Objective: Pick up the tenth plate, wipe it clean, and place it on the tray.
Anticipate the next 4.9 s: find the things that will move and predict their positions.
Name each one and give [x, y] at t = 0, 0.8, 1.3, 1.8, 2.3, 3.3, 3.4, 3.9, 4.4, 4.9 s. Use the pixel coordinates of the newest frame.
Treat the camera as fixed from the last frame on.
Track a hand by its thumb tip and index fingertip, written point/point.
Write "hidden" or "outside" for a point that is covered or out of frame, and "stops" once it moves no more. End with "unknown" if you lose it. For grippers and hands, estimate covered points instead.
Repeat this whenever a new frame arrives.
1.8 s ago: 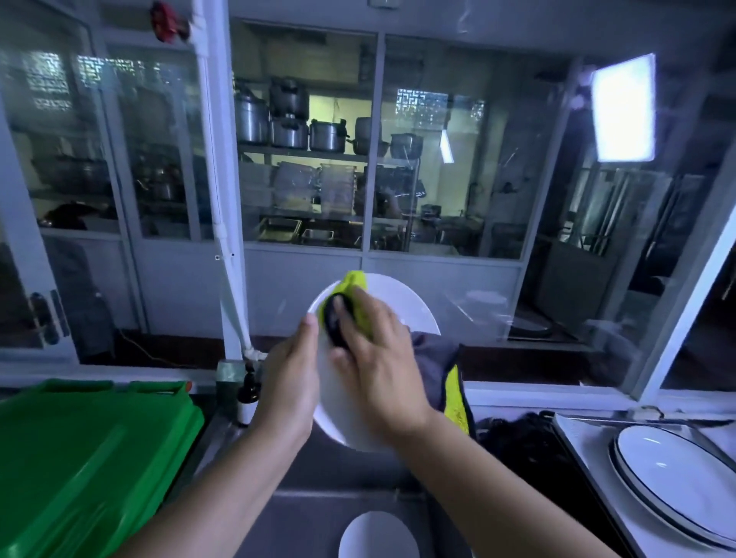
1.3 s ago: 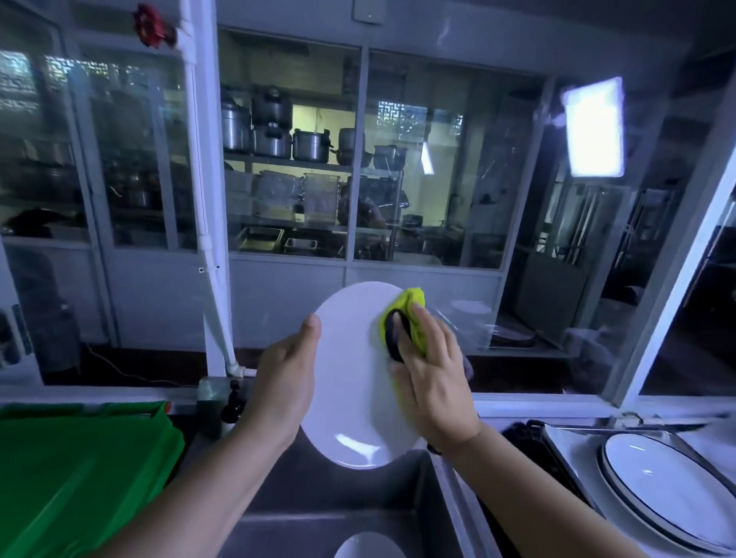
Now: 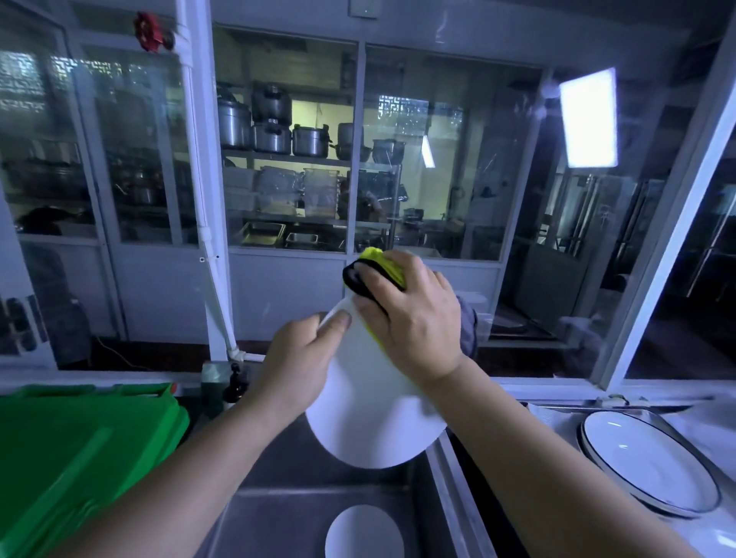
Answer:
white plate: [377, 380] [378, 361] [359, 308] [341, 313] [350, 329] [333, 295] [336, 304] [326, 316] [342, 329] [345, 358]
yellow and dark grey cloth: [379, 276] [393, 260] [366, 310] [370, 360] [427, 388] [386, 355] [390, 332] [353, 347] [340, 337] [361, 313]
left hand: [346, 306]/[326, 344] [325, 302]/[340, 341] [296, 286]/[336, 294] [264, 282]/[293, 299] [275, 296]/[302, 314] [290, 287]/[301, 288] [289, 282]/[305, 289] [275, 273]/[291, 294] [297, 280]/[313, 302] [351, 307]/[335, 344]
right hand: [360, 286]/[363, 266] [374, 288]/[386, 244] [342, 337]/[353, 292] [369, 372]/[351, 356] [407, 316]/[407, 308] [366, 347]/[376, 317] [362, 327]/[381, 293] [356, 361]/[338, 347] [336, 354]/[324, 338] [345, 279]/[332, 266]

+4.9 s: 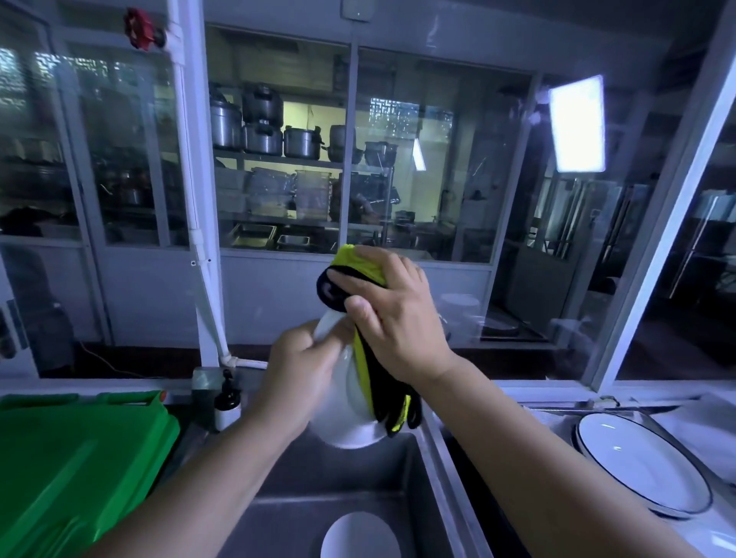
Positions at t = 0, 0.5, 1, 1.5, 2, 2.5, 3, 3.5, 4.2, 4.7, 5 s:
white plate: [348, 368] [373, 295] [359, 358] [371, 308] [360, 348] [347, 368] [340, 351] [330, 347] [300, 320] [278, 347] [312, 377]
yellow and dark grey cloth: [366, 322] [395, 373] [423, 367] [403, 362] [413, 386] [404, 363] [371, 315] [388, 346] [333, 355] [279, 393] [338, 406]
left hand: [354, 315]/[338, 354] [342, 304]/[352, 314] [364, 325]/[355, 328] [351, 294]/[350, 296] [346, 306]/[352, 316] [344, 322]/[350, 329] [308, 307]/[324, 308] [283, 298]/[293, 299] [241, 298]/[252, 299] [221, 327]/[242, 327] [261, 347]/[274, 348]
right hand: [350, 287]/[334, 273] [431, 291]/[408, 299] [420, 285]/[408, 286] [436, 277]/[428, 295] [430, 298]/[417, 307] [395, 288]/[383, 276] [347, 337]/[358, 298] [387, 349]/[376, 335] [316, 379]/[326, 336] [282, 409]/[251, 393] [334, 419]/[324, 400]

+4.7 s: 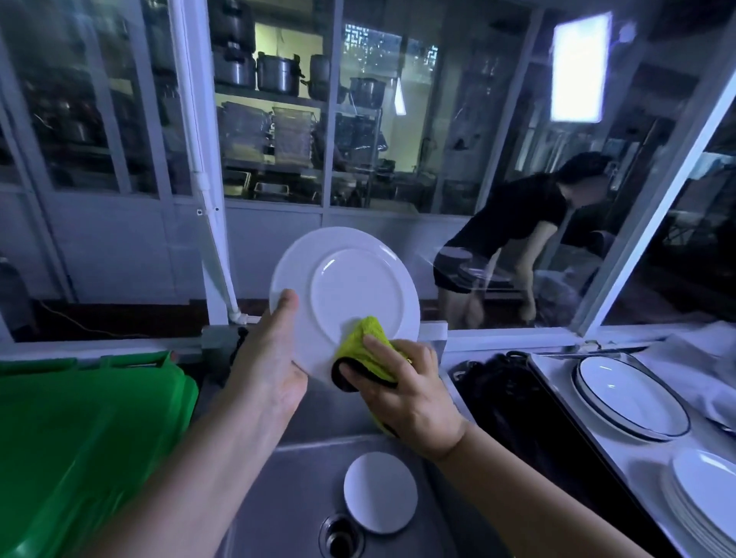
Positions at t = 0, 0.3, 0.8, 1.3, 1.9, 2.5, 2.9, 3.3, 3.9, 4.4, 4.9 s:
white plate: [344, 306] [380, 336] [527, 394] [716, 440] outside [735, 508] outside stops
yellow and dark grey cloth: [363, 354] [422, 366] [552, 374] outside outside outside outside outside outside outside [498, 427]
left hand: [291, 286]/[308, 286] [331, 307]/[343, 308] [513, 354]/[532, 356] outside/[705, 444] outside outside outside [735, 544]/[680, 478] outside/[672, 477] [638, 498]/[616, 461] [411, 491]/[403, 489]
right hand: [364, 370]/[338, 356] [420, 378]/[405, 360] [550, 389]/[540, 367] outside outside outside outside [726, 482]/[727, 459] [726, 520]/[699, 494] outside/[722, 493] [488, 422]/[485, 400]

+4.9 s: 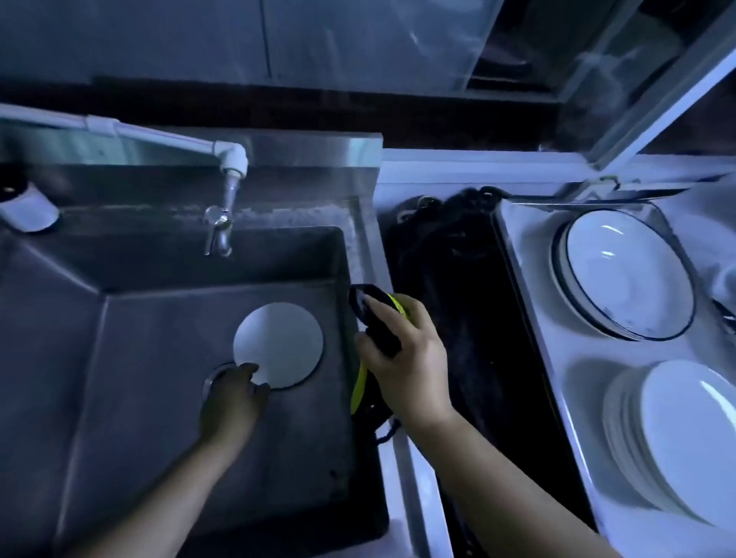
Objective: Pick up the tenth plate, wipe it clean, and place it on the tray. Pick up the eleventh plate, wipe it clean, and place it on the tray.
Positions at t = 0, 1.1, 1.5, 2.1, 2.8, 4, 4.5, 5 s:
white plate: [278, 344] [271, 340] [274, 341] [214, 339] outside hidden hidden hidden
yellow and dark grey cloth: [374, 345] [302, 340] [302, 349] [302, 366] [251, 372] hidden hidden hidden
left hand: [262, 386]/[258, 379] [236, 354]/[234, 364] [238, 339]/[242, 348] [150, 336]/[139, 364] unknown
right hand: [362, 335]/[366, 298] [296, 329]/[303, 307] [295, 337]/[304, 315] [299, 325]/[313, 306] [236, 235]/[222, 232] unknown

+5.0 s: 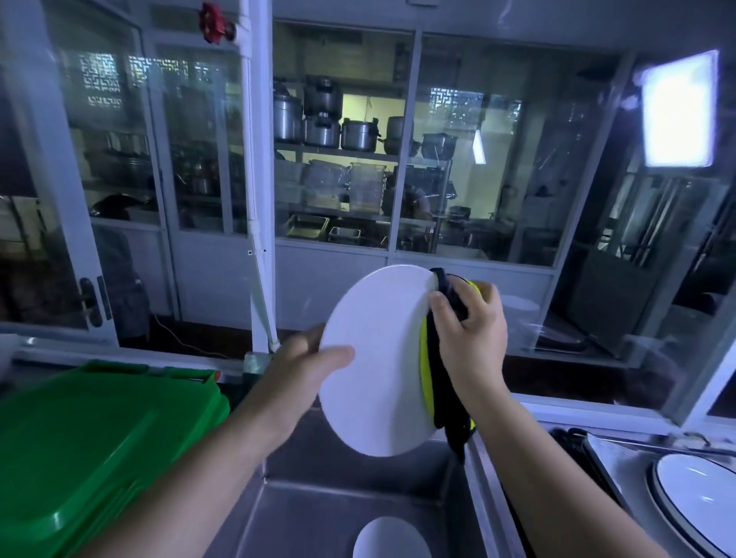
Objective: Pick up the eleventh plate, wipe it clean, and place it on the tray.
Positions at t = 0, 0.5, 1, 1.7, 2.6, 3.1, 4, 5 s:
white plate: [385, 360] [403, 369] [407, 339] [374, 334] [372, 319] [383, 328] [385, 350] [395, 352]
yellow and dark grey cloth: [443, 359] [426, 271] [418, 284] [446, 345] [410, 340] [397, 372] [426, 330] [434, 365]
left hand: [352, 351]/[368, 345] [366, 301]/[344, 349] [352, 291]/[376, 299] [304, 284]/[333, 304] [343, 287]/[371, 313] [334, 299]/[349, 304] [341, 305]/[350, 320] [386, 327]/[349, 361]
right hand: [434, 292]/[436, 280] [412, 285]/[417, 254] [391, 315]/[403, 275] [454, 375]/[432, 342] [409, 347]/[402, 322] [379, 397]/[388, 360] [423, 351]/[408, 332] [451, 280]/[429, 290]

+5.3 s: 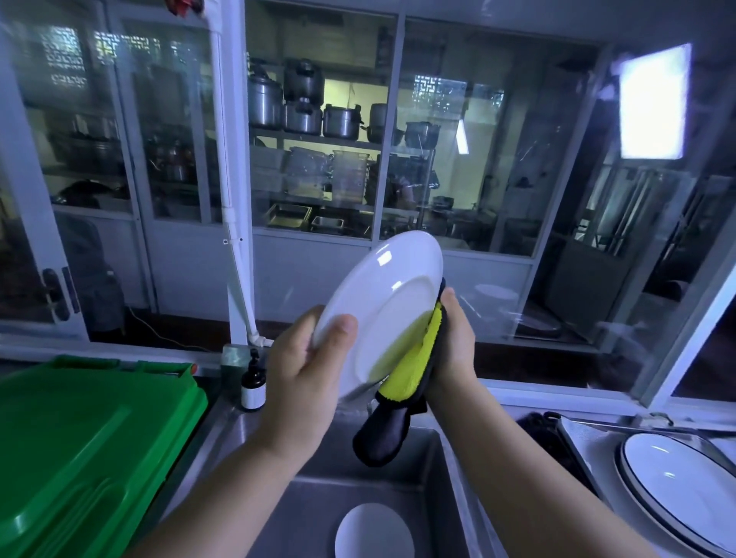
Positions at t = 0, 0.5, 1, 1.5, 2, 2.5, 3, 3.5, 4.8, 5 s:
white plate: [379, 314] [371, 352] [385, 333] [383, 344] [358, 380] [348, 327] [352, 334] [345, 348] [310, 375] [303, 386]
yellow and dark grey cloth: [405, 380] [434, 369] [422, 357] [428, 394] [410, 358] [416, 383] [362, 352] [409, 324] [332, 297] [304, 302]
left hand: [349, 318]/[360, 326] [359, 311]/[361, 327] [373, 310]/[338, 343] [370, 322]/[370, 328] [363, 338]/[370, 341] [298, 297]/[312, 291] [307, 295]/[319, 293] [303, 297]/[313, 293] [291, 337]/[306, 332] [286, 342]/[303, 332]
right hand: [433, 287]/[418, 299] [440, 280]/[426, 288] [452, 261]/[454, 301] [451, 310]/[457, 335] [396, 294]/[384, 281] [423, 334]/[436, 306] [364, 375]/[339, 353] [415, 335]/[395, 310] [319, 321]/[310, 289] [295, 317]/[287, 290]

